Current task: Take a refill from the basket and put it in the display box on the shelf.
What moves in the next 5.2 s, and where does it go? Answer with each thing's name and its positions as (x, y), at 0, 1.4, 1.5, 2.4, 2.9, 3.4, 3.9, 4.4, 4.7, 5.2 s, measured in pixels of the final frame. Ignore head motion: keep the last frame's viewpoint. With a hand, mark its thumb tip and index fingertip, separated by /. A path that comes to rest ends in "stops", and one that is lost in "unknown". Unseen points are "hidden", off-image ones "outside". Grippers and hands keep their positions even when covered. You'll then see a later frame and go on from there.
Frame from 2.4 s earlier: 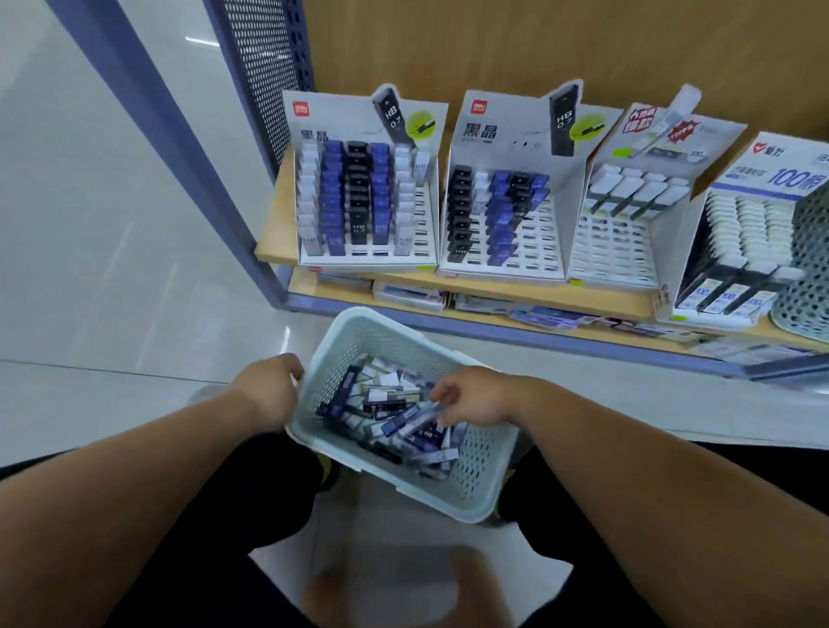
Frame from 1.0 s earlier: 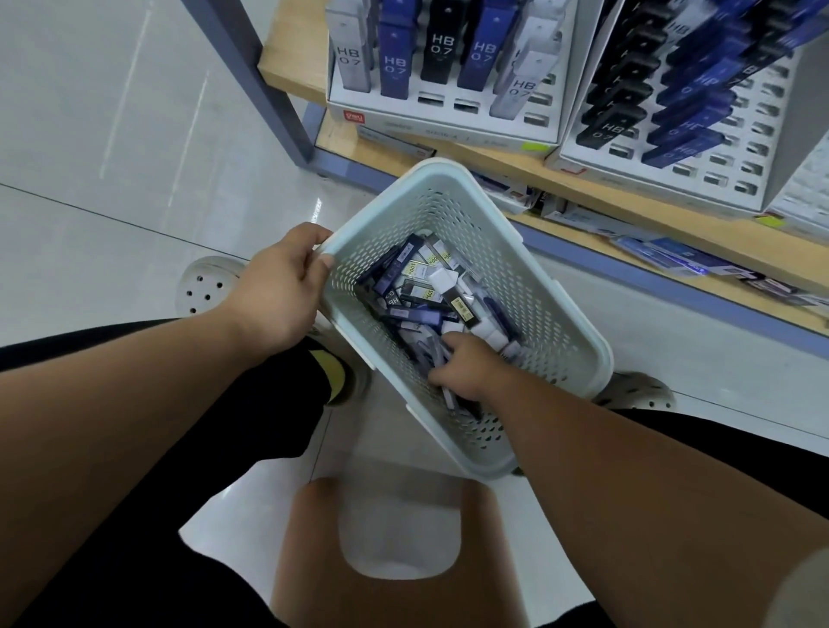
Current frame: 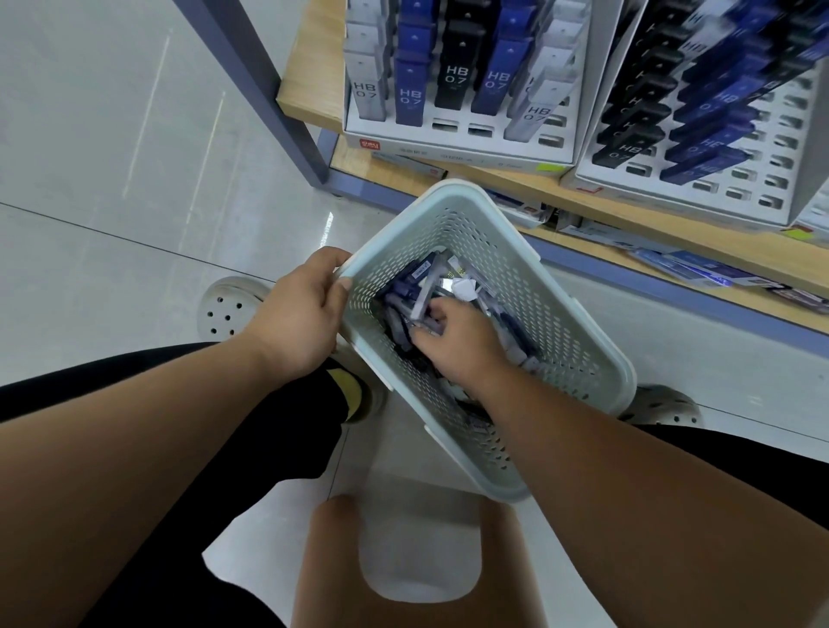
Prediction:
right hand: (412, 330)/(422, 322) (400, 343)/(461, 266) (402, 340)/(460, 273) (398, 339)/(464, 285) (401, 339)/(458, 291) (396, 343)/(440, 297) (402, 344)/(446, 298) (396, 345)/(438, 326) (398, 348)/(426, 336) (404, 351)/(420, 344)

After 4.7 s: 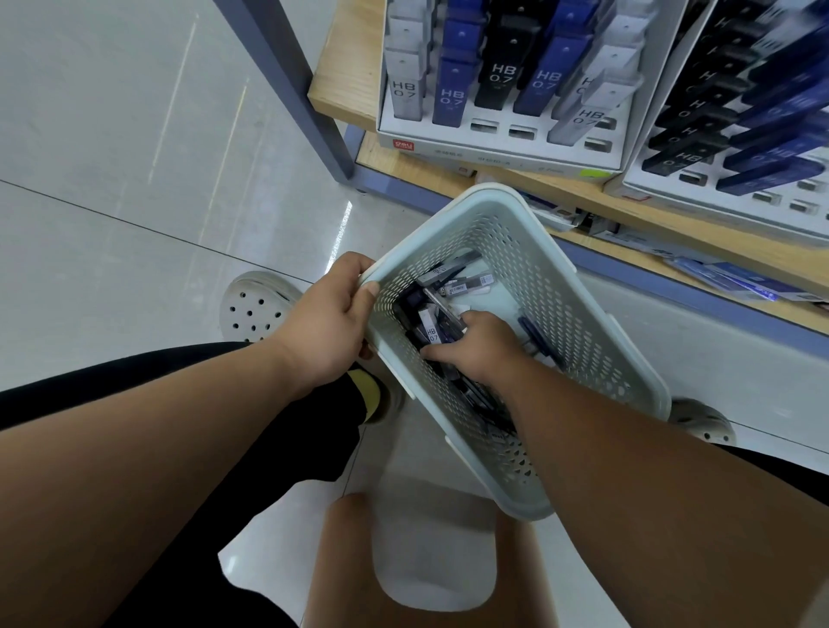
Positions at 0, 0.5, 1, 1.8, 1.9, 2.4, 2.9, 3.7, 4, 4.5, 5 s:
bunch of pencil lead refill cases: (453, 348) (454, 349) (455, 353) (449, 357) (449, 356) (448, 355) (499, 367) (721, 399) hidden outside outside
black HB refill case: hidden hidden hidden hidden hidden hidden hidden (678, 484) hidden hidden outside
white HB refill case: (433, 335) (434, 336) (439, 339) (433, 343) (433, 342) (432, 338) (489, 352) (730, 373) hidden hidden outside
left hand: (373, 278)/(380, 283) (375, 278)/(380, 284) (375, 279)/(383, 284) (375, 277)/(380, 283) (374, 277)/(381, 282) (376, 276)/(381, 282) (374, 277)/(379, 283) (653, 361)/(649, 380) unknown
right hand: (420, 351)/(447, 338) (425, 353)/(441, 347) (419, 360)/(430, 335) (419, 370)/(423, 338) (418, 370)/(423, 337) (416, 368)/(419, 337) (471, 387)/(468, 337) (652, 440)/(648, 321) unknown

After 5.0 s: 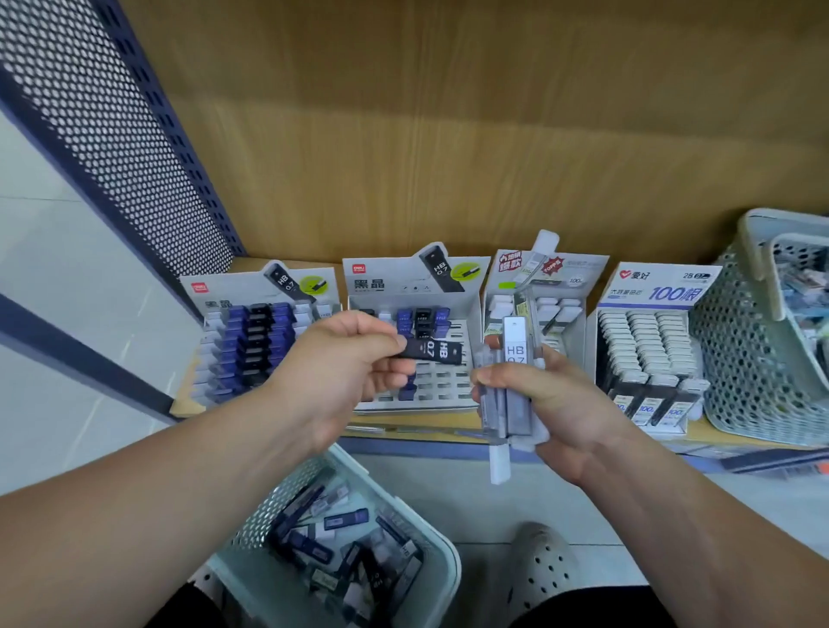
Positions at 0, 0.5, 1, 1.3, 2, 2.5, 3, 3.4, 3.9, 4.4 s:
bunch of pencil lead refill cases: (510, 383) (510, 383) (531, 375) (538, 376) (546, 376) (553, 367) (565, 362) (602, 356) (618, 379) (634, 371)
black HB refill case: (426, 350) (452, 380) (431, 343) (428, 348) (426, 351) (429, 357) stops
clear refill case with white cap: (497, 438) (497, 435) (515, 425) (523, 427) (529, 425) (526, 402) (529, 390) (530, 402) (480, 370) (505, 325)
white HB refill case: (517, 360) (517, 355) (539, 346) (547, 349) (556, 348) (573, 336) (589, 331) (631, 327) (635, 354) (650, 345)
left hand: (398, 346)/(396, 338) (456, 386)/(465, 348) (419, 330)/(425, 331) (423, 347)/(428, 337) (420, 350)/(425, 347) (517, 381)/(527, 408) (516, 406)/(519, 418) (508, 450)/(498, 438) (451, 360)/(461, 340) (497, 313)/(503, 315)
right hand: (474, 378)/(478, 343) (478, 372)/(481, 347) (497, 361)/(506, 338) (506, 361)/(511, 339) (514, 360)/(517, 340) (529, 338)/(538, 325) (546, 325)/(544, 318) (580, 322)/(586, 324) (591, 356)/(595, 349) (608, 344)/(616, 342)

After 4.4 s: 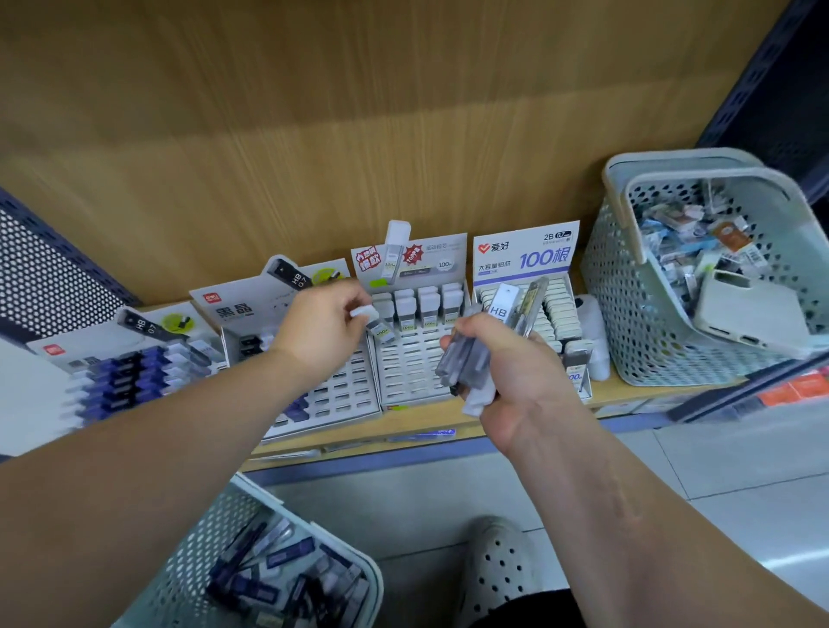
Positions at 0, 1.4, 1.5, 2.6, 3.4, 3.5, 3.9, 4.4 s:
bunch of pencil lead refill cases: (486, 347) (460, 357) (447, 360) (330, 380) (353, 367) (349, 368) (355, 374) (356, 374)
white HB refill case: hidden (437, 374) (420, 379) (214, 365) (301, 366) (300, 371) (224, 378) (262, 361)
white HB refill case: (496, 317) (466, 328) (454, 330) (330, 348) (352, 340) (347, 341) (351, 346) (355, 347)
left hand: (366, 313)/(369, 314) (424, 379)/(431, 331) (416, 407)/(417, 338) (187, 369)/(189, 351) (287, 403)/(298, 333) (290, 403)/(303, 337) (223, 350)/(223, 357) (249, 357)/(250, 355)
right hand: (451, 325)/(469, 321) (418, 334)/(434, 322) (408, 339)/(415, 329) (272, 364)/(315, 351) (308, 357)/(330, 349) (302, 359)/(329, 349) (296, 365)/(347, 342) (309, 366)/(339, 352)

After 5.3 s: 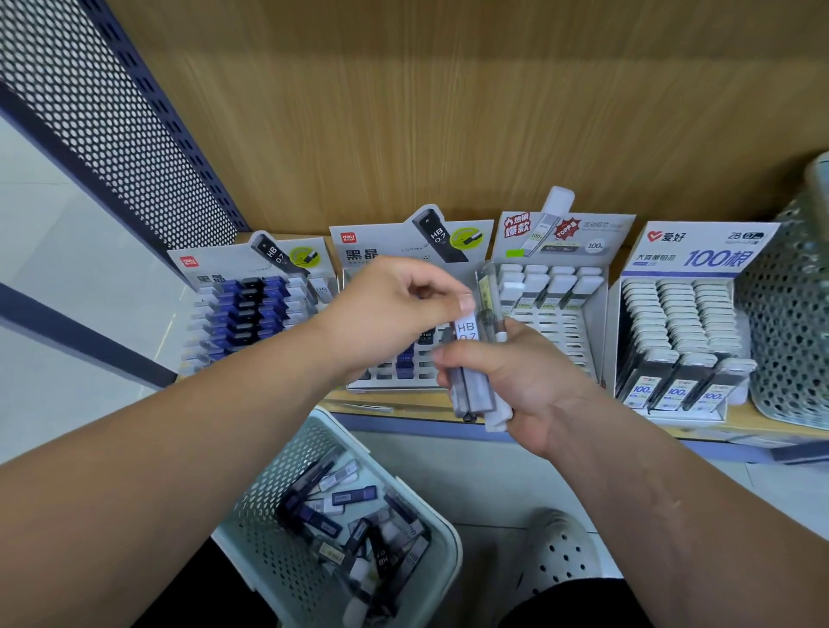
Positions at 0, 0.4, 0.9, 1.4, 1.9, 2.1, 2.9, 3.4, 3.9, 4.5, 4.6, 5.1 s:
bunch of pencil lead refill cases: (479, 359) (481, 360) (472, 355) (472, 359) (460, 350) (450, 355) (454, 352) (455, 347) (480, 351) (500, 350) (500, 346) (518, 341)
white HB refill case: (469, 343) (464, 337) (448, 314) (400, 263) (284, 313) (283, 294) (317, 294) (318, 294) (324, 298) stops
white HB refill case: hidden hidden hidden (455, 382) (442, 373) (434, 380) (438, 374) (439, 363) (454, 361) (447, 337) (442, 330) (475, 381)
left hand: (466, 302)/(471, 303) (455, 296)/(460, 298) (435, 274)/(440, 274) (373, 222)/(376, 222) (268, 279)/(264, 277) (265, 276)/(260, 271) (314, 276)/(316, 280) (306, 268)/(316, 269) (464, 354)/(454, 316) (438, 331)/(423, 307) (428, 316)/(406, 301) (458, 386)/(485, 339)
right hand: (426, 356)/(444, 333) (431, 373)/(438, 344) (420, 369)/(435, 334) (425, 367)/(437, 333) (417, 361)/(426, 329) (405, 368)/(416, 334) (408, 358)/(422, 334) (412, 339)/(426, 320) (430, 317)/(453, 311) (456, 327)/(474, 319) (458, 324)/(484, 315) (470, 326)/(500, 320)

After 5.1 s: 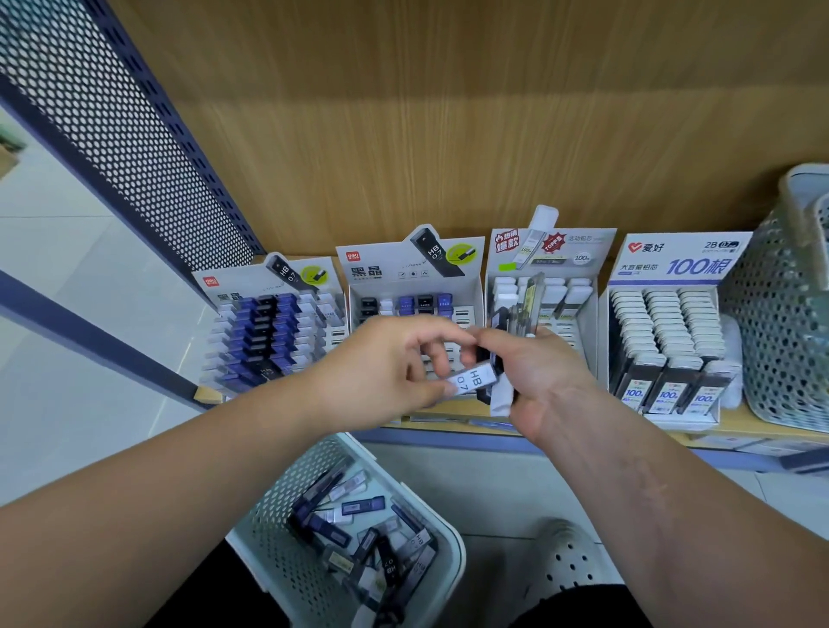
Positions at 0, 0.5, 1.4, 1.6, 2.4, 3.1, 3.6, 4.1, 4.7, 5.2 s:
bunch of pencil lead refill cases: (508, 346) (509, 344) (502, 344) (501, 344) (494, 341) (513, 336) (503, 334) (519, 334) (551, 340) (551, 338)
white HB refill case: (466, 382) (387, 336) (384, 340) (386, 340) hidden hidden hidden hidden hidden hidden
black HB refill case: (480, 368) (488, 365) (484, 366) (483, 366) (473, 359) (457, 354) (438, 338) (438, 339) (425, 338) (426, 344)
left hand: (451, 387)/(474, 343) (390, 321)/(387, 317) (381, 334)/(381, 333) (382, 336)/(380, 337) (461, 343)/(453, 330) (451, 363)/(464, 317) (436, 321)/(455, 316) (428, 316)/(443, 301) (419, 326)/(425, 322) (417, 334)/(424, 328)
right hand: (463, 333)/(491, 327) (471, 324)/(493, 323) (465, 326)/(481, 326) (465, 327)/(480, 327) (458, 316)/(466, 318) (471, 320)/(504, 310) (457, 315)/(496, 306) (474, 316)/(492, 320) (510, 321)/(526, 328) (508, 317)/(524, 324)

